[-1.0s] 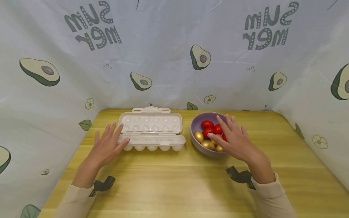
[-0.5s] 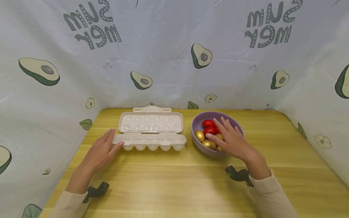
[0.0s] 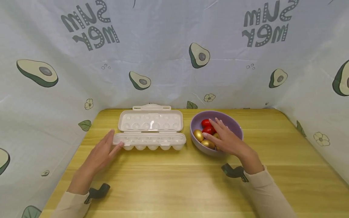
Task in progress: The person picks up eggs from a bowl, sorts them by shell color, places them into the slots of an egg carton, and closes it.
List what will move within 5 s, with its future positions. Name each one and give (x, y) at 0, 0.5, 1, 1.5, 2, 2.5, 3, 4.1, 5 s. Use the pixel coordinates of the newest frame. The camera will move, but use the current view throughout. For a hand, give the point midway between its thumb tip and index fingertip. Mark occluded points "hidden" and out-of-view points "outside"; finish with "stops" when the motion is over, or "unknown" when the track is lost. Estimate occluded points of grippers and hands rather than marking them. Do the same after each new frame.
left hand: (122, 138) (124, 143) (124, 145) (125, 145) (125, 145) (125, 145) (125, 143) (121, 142) (122, 142)

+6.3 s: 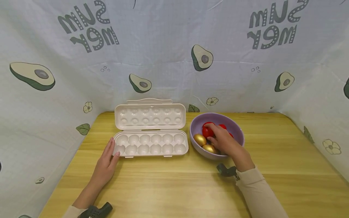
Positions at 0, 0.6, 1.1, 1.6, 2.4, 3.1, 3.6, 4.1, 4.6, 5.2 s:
red egg: (208, 131) (209, 126) (212, 123) (211, 125) (202, 123) (188, 124) (184, 129) (183, 131) (182, 134) (179, 138)
right hand: (214, 134) (215, 128) (220, 123) (219, 124) (211, 122) (195, 124) (190, 129) (189, 132) (189, 135) (189, 136)

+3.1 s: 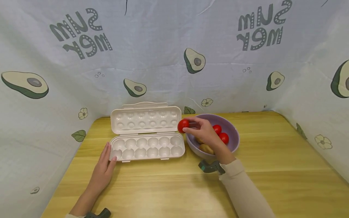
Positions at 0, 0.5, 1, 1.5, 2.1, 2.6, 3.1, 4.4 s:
red egg: (184, 126) (180, 130) (179, 133) (178, 135) (175, 140) stops
right hand: (191, 126) (186, 131) (184, 134) (184, 137) (184, 137) (184, 137) (187, 132) (206, 121)

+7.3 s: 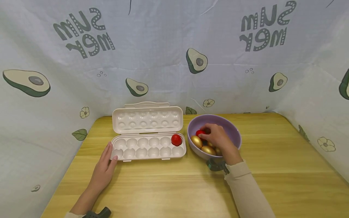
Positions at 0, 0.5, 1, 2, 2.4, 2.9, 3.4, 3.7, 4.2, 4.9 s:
red egg: (201, 134) (201, 134) (202, 134) (202, 131) (201, 129) (199, 126) (193, 125) (188, 125) (179, 126) (172, 126)
right hand: (206, 135) (206, 134) (207, 135) (207, 133) (207, 130) (205, 127) (200, 125) (194, 125) (185, 126) (178, 127)

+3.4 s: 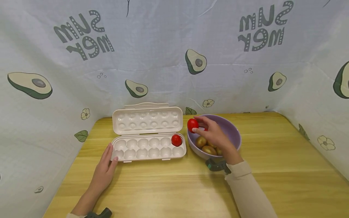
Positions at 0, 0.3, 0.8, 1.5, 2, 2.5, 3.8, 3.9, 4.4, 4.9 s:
red egg: (193, 125) (187, 125) (179, 126) (172, 126) (170, 131) (169, 134) (168, 138) (168, 138) (167, 139) (165, 140)
right hand: (200, 125) (194, 125) (185, 126) (178, 127) (175, 133) (174, 136) (174, 140) stops

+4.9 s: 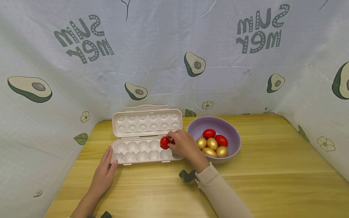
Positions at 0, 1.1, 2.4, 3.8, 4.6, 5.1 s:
right hand: (174, 143) (179, 134) (197, 125) (214, 127) (214, 129) (213, 132)

